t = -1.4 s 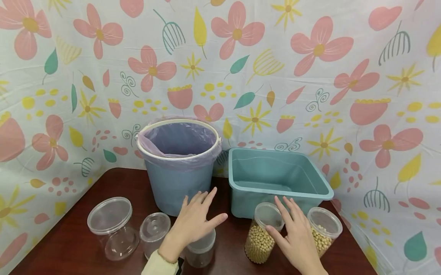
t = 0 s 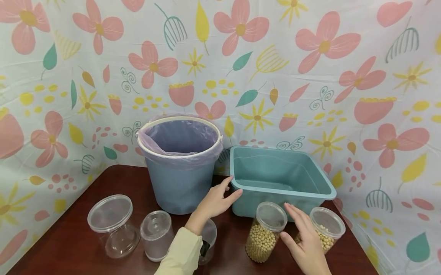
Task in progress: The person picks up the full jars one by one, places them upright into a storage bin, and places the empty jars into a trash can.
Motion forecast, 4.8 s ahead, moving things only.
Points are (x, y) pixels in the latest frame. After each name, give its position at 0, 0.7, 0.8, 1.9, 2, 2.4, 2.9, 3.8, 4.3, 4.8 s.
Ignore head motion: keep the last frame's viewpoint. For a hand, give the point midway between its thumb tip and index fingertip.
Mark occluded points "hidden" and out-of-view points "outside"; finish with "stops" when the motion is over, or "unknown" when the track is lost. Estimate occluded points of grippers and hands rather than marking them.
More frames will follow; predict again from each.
clear lidded jar of soybeans: (319, 235) (319, 235) (319, 235) (319, 235) (319, 235) (319, 235) (315, 239) (322, 235) (329, 229) (337, 208)
right hand: (289, 215) (290, 219) (291, 219) (321, 217) (326, 216) (329, 219) (326, 220) (345, 214) (353, 206) (364, 182)

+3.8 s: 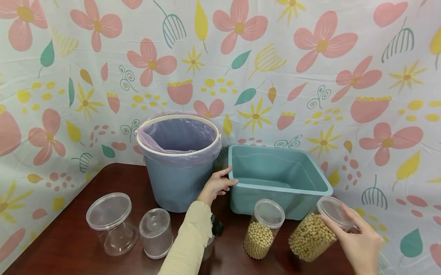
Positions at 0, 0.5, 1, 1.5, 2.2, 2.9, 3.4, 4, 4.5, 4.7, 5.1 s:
clear lidded jar of soybeans: (319, 230) (326, 224) (334, 204) (332, 183) (321, 159) (302, 164) (295, 170) (293, 176) (291, 179) stops
right hand: (341, 211) (349, 203) (360, 179) (360, 157) (350, 137) (324, 148) (310, 158) (303, 168) (302, 175) (300, 178) (303, 179)

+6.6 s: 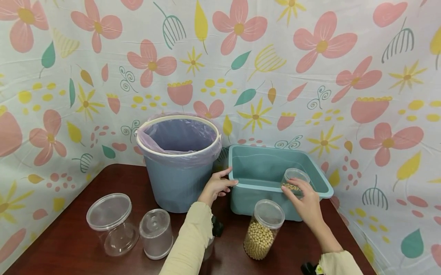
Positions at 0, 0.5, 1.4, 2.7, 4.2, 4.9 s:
clear lidded jar of soybeans: (263, 230) (263, 230) (263, 230) (268, 224) (283, 179) (284, 157)
right hand: (292, 185) (284, 194) (272, 211) (283, 212) (305, 158) (308, 139)

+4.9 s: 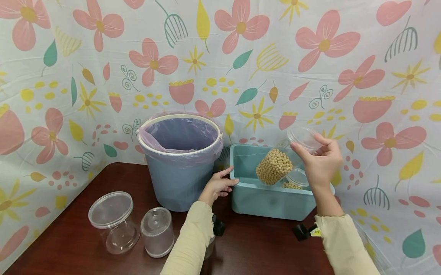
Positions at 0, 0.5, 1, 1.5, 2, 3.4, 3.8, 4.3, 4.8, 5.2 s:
clear lidded jar of soybeans: (286, 157) (280, 158) (274, 167) (267, 173) (264, 177) stops
left hand: (244, 173) (243, 173) (243, 172) (244, 172) (243, 173) (243, 171) (242, 169) (241, 176) (233, 187) (228, 196)
right hand: (310, 139) (301, 144) (289, 156) (279, 167) (272, 175) (277, 172) (276, 169) (271, 166) (260, 163) (252, 156)

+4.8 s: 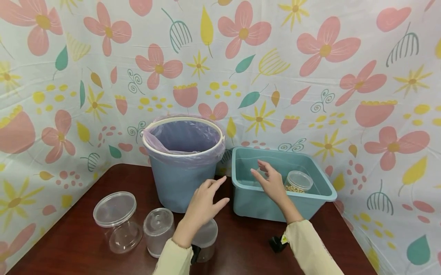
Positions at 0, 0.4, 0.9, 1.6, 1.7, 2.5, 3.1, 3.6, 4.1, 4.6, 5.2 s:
left hand: (234, 188) (229, 197) (221, 207) (203, 216) (200, 217) (186, 218) (168, 210) (152, 203) (144, 199) (130, 202) (127, 204)
right hand: (262, 165) (253, 158) (244, 150) (228, 144) (227, 143) (222, 142) stops

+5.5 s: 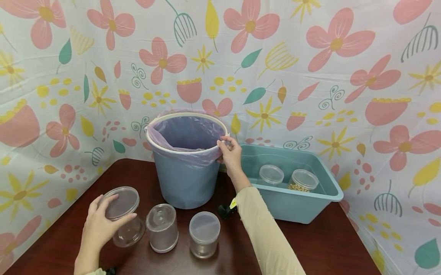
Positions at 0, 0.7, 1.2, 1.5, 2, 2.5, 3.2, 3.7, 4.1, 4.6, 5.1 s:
large empty clear lidded jar: (123, 216) (122, 203) (114, 187) (104, 173) (101, 149) (107, 121) (147, 102) (173, 118) (180, 131) (181, 136) (184, 145)
left hand: (134, 204) (129, 193) (122, 178) (114, 166) (109, 142) (115, 114) (151, 96) (179, 113) (189, 127) (192, 135) (192, 138)

